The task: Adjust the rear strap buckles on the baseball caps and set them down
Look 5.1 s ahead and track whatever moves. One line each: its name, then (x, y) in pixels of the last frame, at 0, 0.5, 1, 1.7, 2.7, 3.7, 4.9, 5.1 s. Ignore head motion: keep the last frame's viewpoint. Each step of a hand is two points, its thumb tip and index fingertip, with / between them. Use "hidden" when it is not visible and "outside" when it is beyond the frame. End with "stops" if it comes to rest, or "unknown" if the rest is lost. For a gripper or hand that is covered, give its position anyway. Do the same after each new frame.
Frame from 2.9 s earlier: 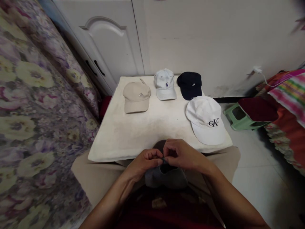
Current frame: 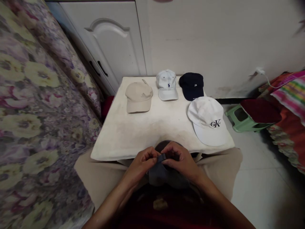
left hand: (159, 158)/(155, 161) (158, 151)/(161, 156) (164, 157)/(164, 162) (163, 159)/(161, 153) (164, 159)/(158, 156) (160, 151)/(164, 164) (150, 152)/(152, 161) (152, 152)/(153, 159)
right hand: (164, 161)/(163, 155) (166, 163)/(164, 156) (169, 159)/(167, 155) (167, 154)/(164, 150) (166, 154)/(165, 150) (168, 154)/(166, 154) (183, 151)/(175, 144) (186, 157)/(171, 157)

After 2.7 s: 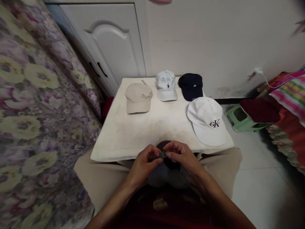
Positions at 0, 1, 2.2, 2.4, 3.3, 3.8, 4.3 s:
gray "Always" baseball cap: (167, 175) (166, 173) (170, 177) (169, 178) (174, 184) (169, 169) (167, 152)
left hand: (163, 159)/(157, 156) (159, 151)/(164, 164) (150, 153)/(152, 161) (152, 152)/(153, 160) (138, 163)/(150, 159) (142, 146)/(148, 151) (139, 149)/(145, 144)
right hand: (166, 155)/(165, 150) (168, 154)/(166, 154) (183, 151)/(175, 144) (185, 156)/(170, 157) (187, 149)/(185, 149) (189, 147)/(185, 144) (185, 132)/(181, 134)

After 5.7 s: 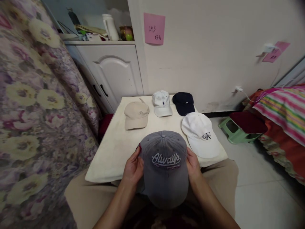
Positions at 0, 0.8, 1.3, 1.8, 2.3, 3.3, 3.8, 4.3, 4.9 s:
gray "Always" baseball cap: (164, 167) (167, 175) (164, 176) (161, 177) (163, 176) (164, 154) (166, 132) (166, 136) (167, 136)
left hand: (143, 149)/(144, 144) (145, 154)/(147, 152) (143, 155)/(146, 154) (139, 153)/(143, 150) (141, 154)/(145, 152) (148, 137)/(155, 134) (152, 118)/(156, 117) (154, 123)/(156, 123) (153, 137)/(151, 133)
right hand: (180, 152)/(179, 143) (185, 147)/(173, 145) (185, 146)/(172, 145) (177, 150)/(171, 149) (178, 149)/(171, 148) (180, 165)/(173, 155) (176, 142)/(176, 136) unknown

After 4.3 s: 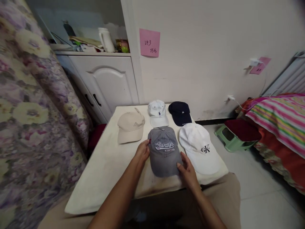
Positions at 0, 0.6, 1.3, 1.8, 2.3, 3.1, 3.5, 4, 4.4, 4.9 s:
beige baseball cap: (131, 127) (131, 127) (131, 127) (131, 127) (131, 127) (131, 127) (130, 127) (125, 137) (130, 162) (146, 176)
left hand: (151, 135)/(153, 135) (150, 152)/(148, 147) (162, 178)/(156, 159) (158, 174)/(161, 160) (159, 176)/(163, 165) (132, 145)/(131, 142) (130, 137)/(127, 132) (123, 155)/(121, 146) (126, 197)/(123, 187) (136, 212)/(138, 196)

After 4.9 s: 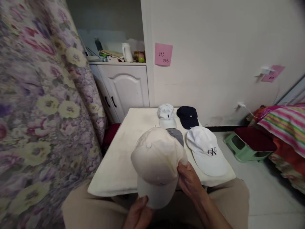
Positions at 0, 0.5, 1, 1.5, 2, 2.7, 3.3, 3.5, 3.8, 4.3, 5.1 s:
beige baseball cap: (158, 164) (164, 186) (175, 198) (177, 202) (178, 204) (184, 200) (186, 198) (189, 194) (191, 171) (185, 173) (181, 186)
left hand: (147, 196)/(149, 183) (139, 180)/(143, 175) (145, 188)/(155, 183) (151, 190)/(156, 188) (160, 186)/(165, 185) (159, 173)/(162, 173) (169, 173)/(168, 177) (172, 170)/(172, 174) (170, 156)/(171, 157) (169, 153)/(168, 157) (176, 160)/(172, 166)
right hand: (177, 163)/(170, 156) (188, 172)/(178, 162) (203, 194)/(189, 175) (209, 203)/(195, 183) (210, 202)/(205, 197) (218, 177)/(216, 174) (213, 175)/(210, 171) (210, 165)/(206, 164) (214, 146)/(209, 147) (203, 141)/(197, 146) (178, 156)/(178, 155)

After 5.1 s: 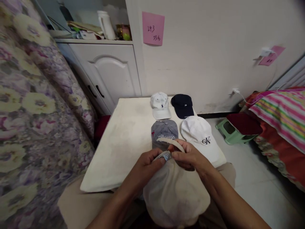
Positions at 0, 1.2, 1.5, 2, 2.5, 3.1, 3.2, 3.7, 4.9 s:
beige baseball cap: (175, 191) (173, 185) (173, 186) (172, 188) (173, 191) stops
left hand: (169, 158)/(166, 164) (167, 150)/(170, 148) (167, 151)/(167, 152) (157, 155)/(157, 156) (157, 158)/(158, 161) (160, 157)/(161, 159) (161, 156)/(162, 159) (163, 156)/(164, 160) (166, 156)/(164, 157)
right hand: (172, 154)/(172, 151) (166, 152)/(163, 144) (164, 153)/(161, 145) (175, 143)/(172, 147) (175, 145)/(172, 154) (170, 153)/(173, 156) (170, 154)/(173, 157) (170, 153)/(175, 157) (167, 150)/(173, 152)

